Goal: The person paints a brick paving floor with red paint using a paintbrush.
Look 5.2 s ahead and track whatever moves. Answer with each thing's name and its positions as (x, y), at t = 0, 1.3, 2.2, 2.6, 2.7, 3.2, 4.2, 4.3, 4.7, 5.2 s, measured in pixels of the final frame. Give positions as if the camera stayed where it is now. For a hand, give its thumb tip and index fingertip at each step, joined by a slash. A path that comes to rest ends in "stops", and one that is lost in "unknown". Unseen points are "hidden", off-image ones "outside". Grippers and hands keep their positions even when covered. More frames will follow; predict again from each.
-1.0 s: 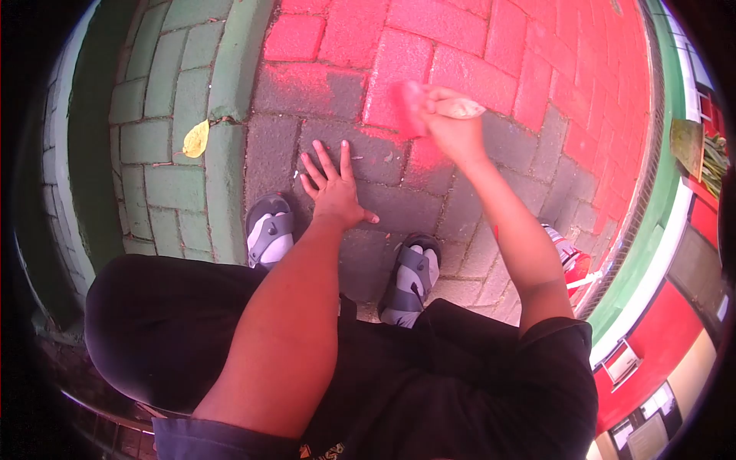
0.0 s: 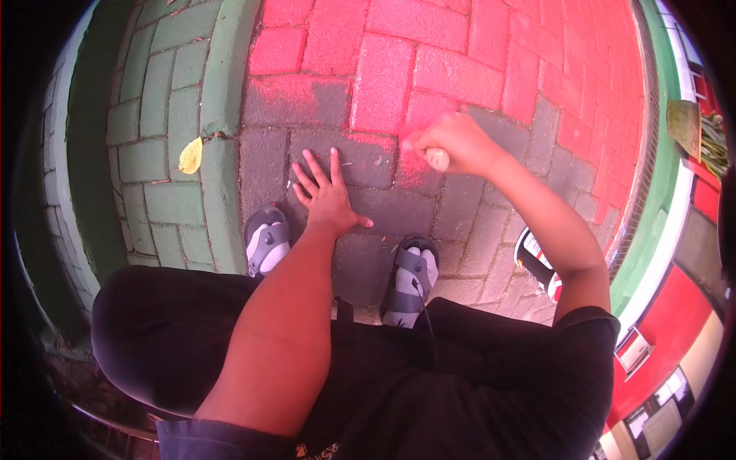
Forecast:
paintbrush with red paint: (425, 149) (451, 95) (437, 153) (427, 197) (444, 161) (461, 139) (473, 241) (528, 232) (622, 318) (586, 292)
right hand: (435, 151)/(434, 149) (458, 94)/(463, 103) (429, 152)/(435, 159) (421, 185)/(432, 196) (431, 160)/(440, 171) (452, 141)/(463, 155) (483, 254)/(482, 257) (535, 249)/(538, 252) (625, 315)/(626, 328) (588, 284)/(592, 290)

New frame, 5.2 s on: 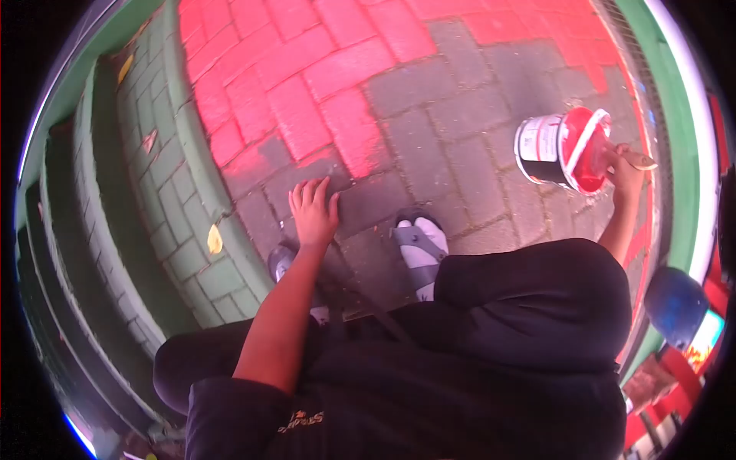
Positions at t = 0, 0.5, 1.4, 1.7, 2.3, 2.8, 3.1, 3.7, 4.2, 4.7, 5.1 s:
paintbrush with red paint: (613, 159) (589, 147) (623, 168) (631, 173) (438, 81) (483, 54) (468, 14) (464, 7) (465, 69) (485, 42) (484, 24)
left hand: (339, 198)/(327, 178) (336, 179)/(326, 173) (348, 207)/(346, 202) (352, 228)/(348, 221) (299, 205)/(271, 208) stops
right hand: (609, 149)/(617, 151) (585, 150)/(580, 149) (624, 164)/(627, 157) (644, 177)/(644, 166) (444, 78)/(457, 74) (483, 49)/(495, 48) (466, 18)/(467, 21) (460, 11)/(468, 16) (468, 73)/(480, 75) (480, 36)/(489, 36) (476, 15)/(485, 14)

